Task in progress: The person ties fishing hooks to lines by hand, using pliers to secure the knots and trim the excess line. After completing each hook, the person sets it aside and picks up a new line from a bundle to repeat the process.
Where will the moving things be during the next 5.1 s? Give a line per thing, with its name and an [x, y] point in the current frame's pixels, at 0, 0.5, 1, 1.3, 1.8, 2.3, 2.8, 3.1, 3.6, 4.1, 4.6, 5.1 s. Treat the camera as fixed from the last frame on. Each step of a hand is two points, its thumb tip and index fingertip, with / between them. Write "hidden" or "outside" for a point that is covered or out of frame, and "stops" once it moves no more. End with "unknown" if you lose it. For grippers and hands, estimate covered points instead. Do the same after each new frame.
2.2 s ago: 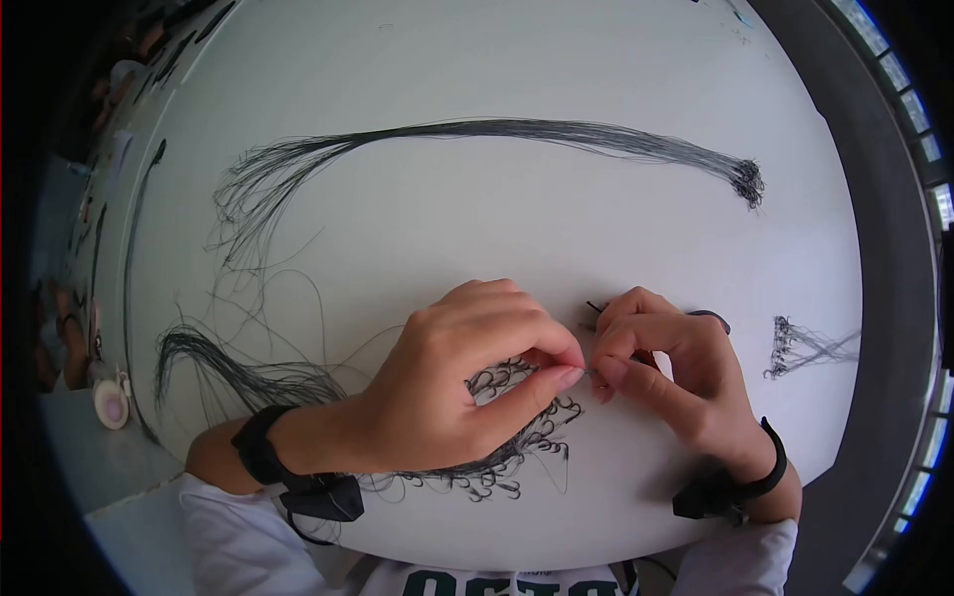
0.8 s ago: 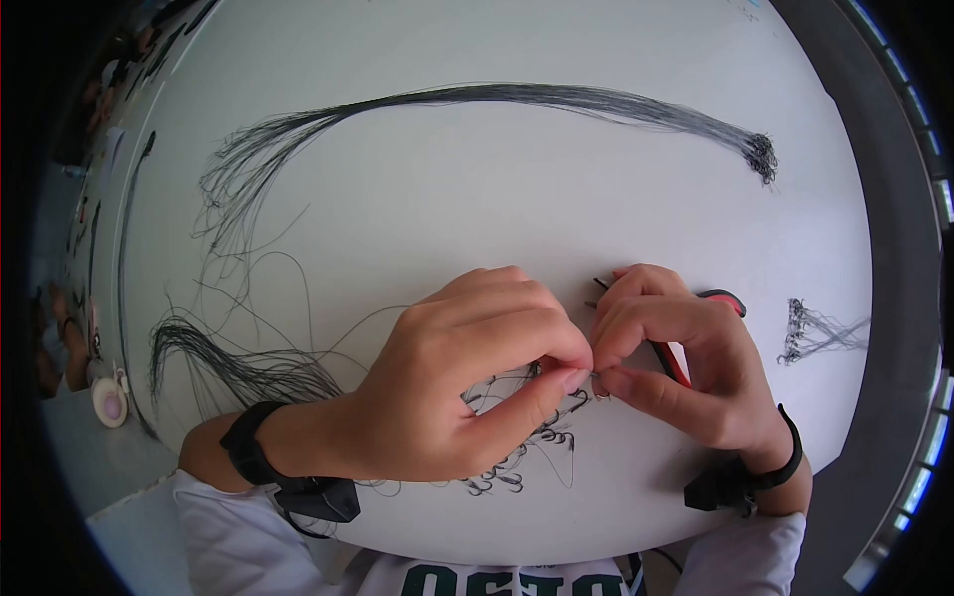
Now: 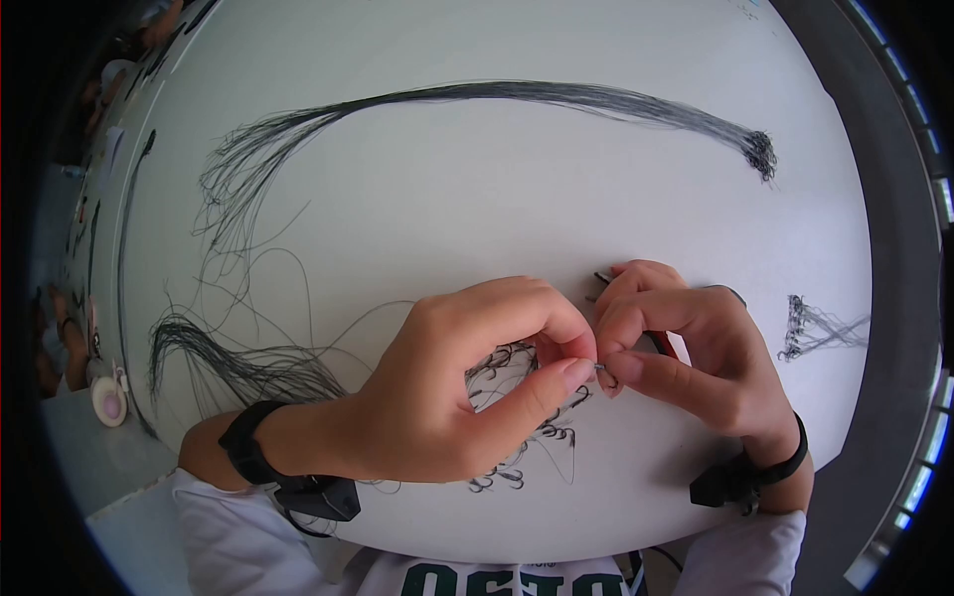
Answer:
fishing hook with line: [605, 374] [615, 395] [612, 354] [623, 358] [620, 416] [606, 461] [603, 471] [603, 471] [600, 476] [598, 472] [595, 459] [594, 449]
left hand: [562, 377]/[573, 368] [573, 380]/[576, 396] [566, 346]/[567, 389] [563, 334]/[568, 398] [568, 432]/[578, 414] [537, 450]/[573, 458] [551, 464]/[574, 467] [558, 465]/[573, 468] [544, 461]/[558, 474] [551, 459]/[574, 465] [534, 448]/[565, 445] [538, 442]/[564, 433]
right hand: [622, 374]/[615, 381] [629, 390]/[623, 403] [636, 357]/[640, 357] [646, 355]/[670, 358] [662, 396]/[676, 412] [623, 439]/[644, 463] [627, 440]/[635, 475] [622, 446]/[636, 478] [599, 459]/[630, 463] [625, 467]/[604, 466] [618, 456]/[611, 453] [617, 448]/[611, 446]

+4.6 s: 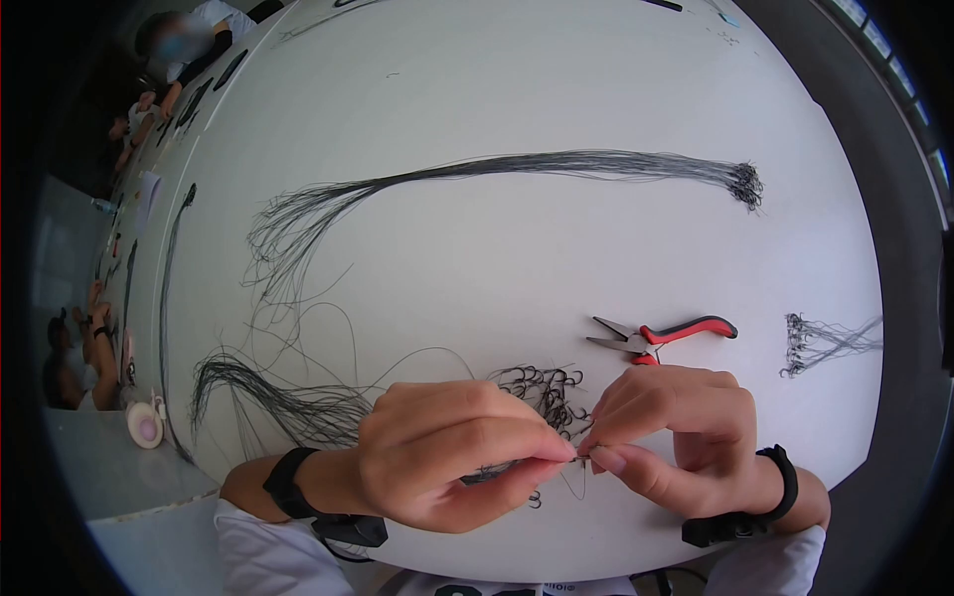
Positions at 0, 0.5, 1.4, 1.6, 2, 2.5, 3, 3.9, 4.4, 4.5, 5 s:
loose bundle of black lines with hooks: [343, 413] [343, 413] [343, 413] [343, 413] [343, 413] [343, 413] [302, 420] [394, 397] [349, 400] [362, 398] [399, 398]
fishing hook with line: [583, 457] [582, 450] hidden [930, 322] [817, 322] [803, 294] stops
left hand: [536, 452]/[555, 444] [539, 447]/[554, 435] [481, 396]/[496, 384] [487, 388]/[498, 375] [494, 437]/[499, 409] [451, 539]/[481, 444] [421, 493]/[422, 396] [257, 379]/[267, 368] [490, 414]/[500, 383] [526, 403]/[517, 366] [568, 411]/[575, 370]

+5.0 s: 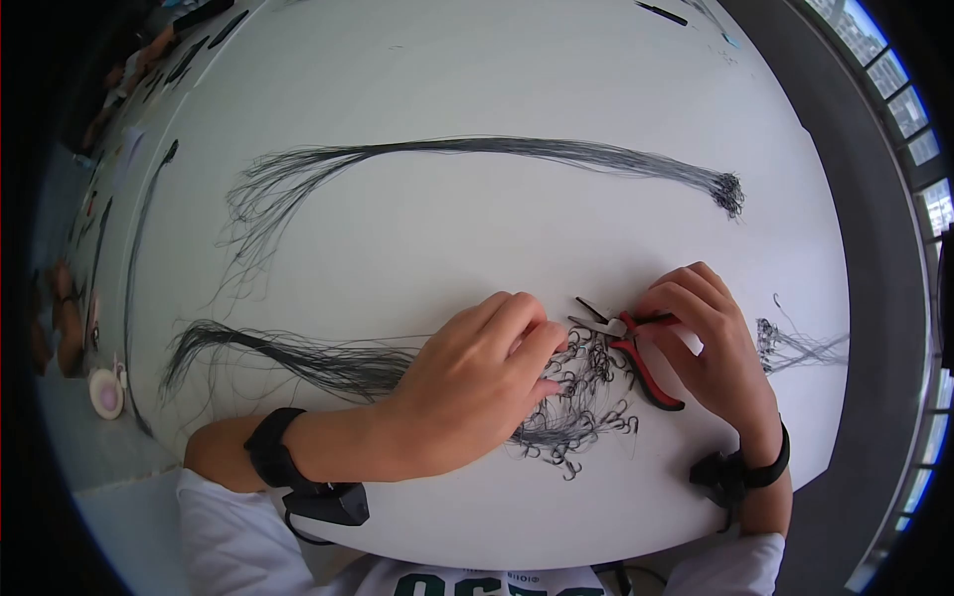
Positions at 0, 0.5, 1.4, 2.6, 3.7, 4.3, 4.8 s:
red-handled pliers: [623, 331] [649, 300] stops
fishing hook with line: hidden hidden [602, 417] [587, 388] [691, 335] [683, 352] [683, 354]
left hand: [547, 392]/[557, 350] [540, 372]/[559, 336] [531, 385]/[553, 368] [553, 391]/[555, 381] [548, 418]/[557, 411] stops
right hand: [646, 333]/[653, 318] [654, 390]/[652, 382] [621, 424]/[622, 407] [597, 398]/[598, 391] [690, 340]/[658, 348] [673, 363]/[645, 357] [676, 363]/[645, 367]

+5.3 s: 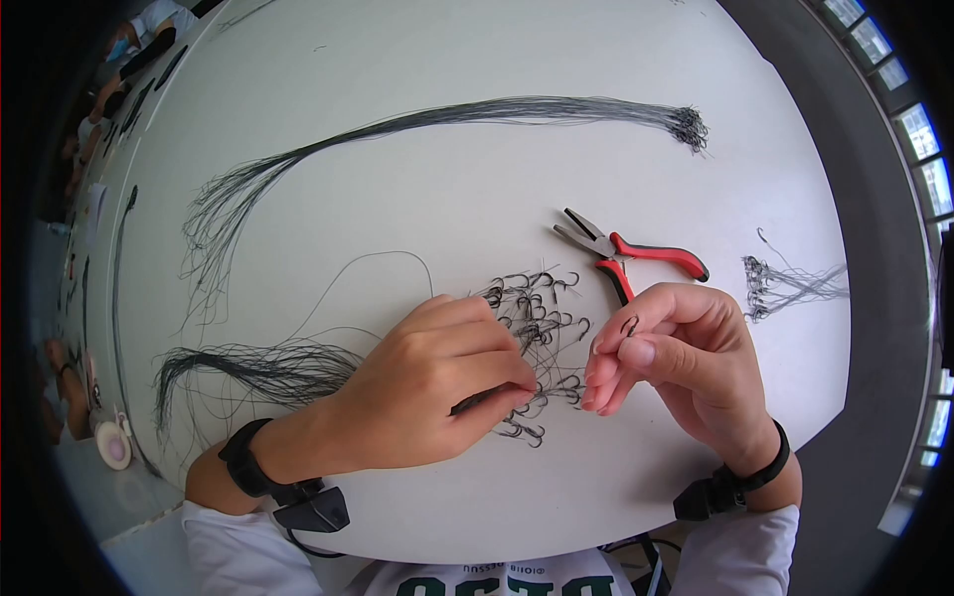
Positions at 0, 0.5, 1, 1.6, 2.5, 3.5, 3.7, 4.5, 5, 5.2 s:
fishing hook with line: [629, 326] [867, 219] [825, 245] [769, 275] hidden hidden hidden hidden hidden hidden
fishing hook with line: hidden hidden hidden hidden [603, 382] [570, 372] [560, 365] [641, 278] [532, 389] [548, 389]
right hand: [634, 343]/[602, 339] [884, 228]/[871, 214] unknown

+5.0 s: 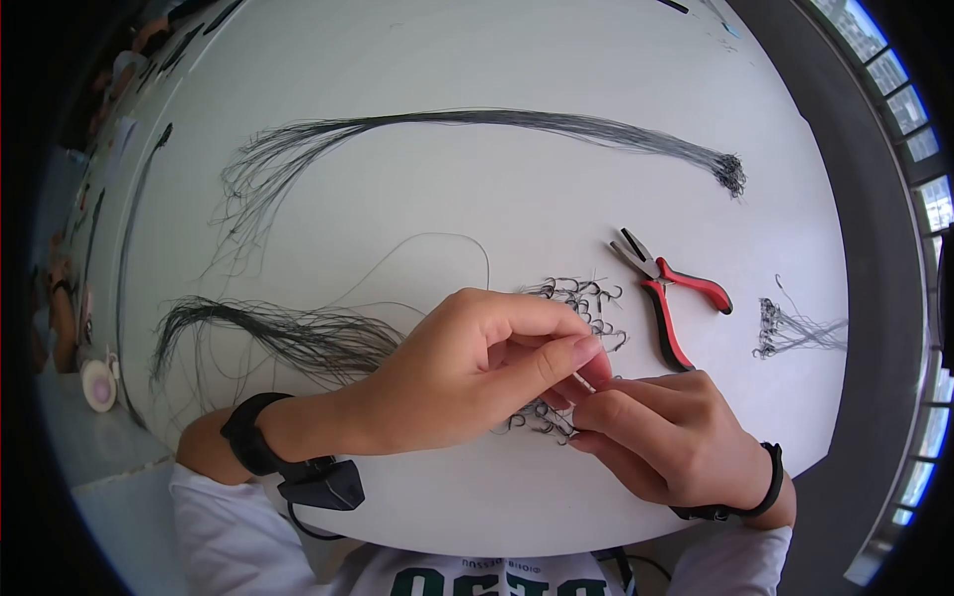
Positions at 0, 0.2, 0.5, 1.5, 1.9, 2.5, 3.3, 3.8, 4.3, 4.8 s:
fishing hook with line: [584, 386] [596, 388] [603, 390] [595, 360] stops
left hand: [584, 337]/[597, 371] [579, 391]/[593, 405] [581, 396]/[596, 426] [575, 372]/[584, 378] [575, 369]/[585, 380] [574, 378]/[586, 372] [575, 368]/[589, 387] [576, 367]/[589, 388] [578, 365]/[594, 389] [587, 365]/[603, 394]
right hand: [581, 434]/[588, 421] [602, 420]/[609, 406] [616, 394]/[615, 376] [617, 362]/[600, 344] [615, 363]/[613, 354] [625, 363]/[607, 355] [616, 368]/[612, 356] [613, 365]/[615, 348] [623, 368]/[626, 351] [626, 374]/[626, 363]

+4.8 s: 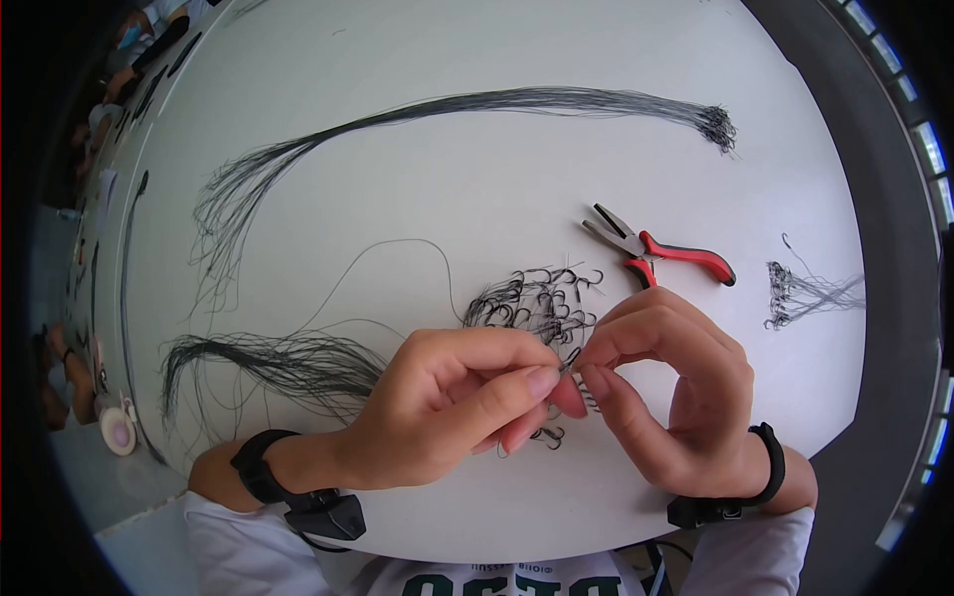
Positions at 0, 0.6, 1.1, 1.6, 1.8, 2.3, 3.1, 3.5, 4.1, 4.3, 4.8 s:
red-handled pliers: [639, 250] [639, 250] [639, 250] [639, 250] [638, 247] [614, 304] [596, 326] [601, 316] [608, 302] [584, 292] [600, 325]
fishing hook with line: [571, 359] [568, 360] [553, 348] [528, 332] [531, 341] [520, 309] [531, 303] [526, 295] [524, 305] [564, 355] [577, 390]
left hand: [548, 375]/[576, 403] [544, 367]/[571, 406] [531, 356]/[552, 401] [493, 335]/[502, 386] [495, 343]/[499, 397] [495, 317]/[520, 360] [501, 313]/[524, 359] [501, 307]/[524, 353] [502, 321]/[530, 345] [524, 368]/[541, 378] [536, 407]/[545, 422]
right hand: [602, 378]/[599, 367] [598, 379]/[595, 364] [627, 335]/[633, 319] [656, 307]/[678, 281] [659, 322]/[682, 294] [622, 369]/[657, 337] [610, 369]/[647, 353] unknown

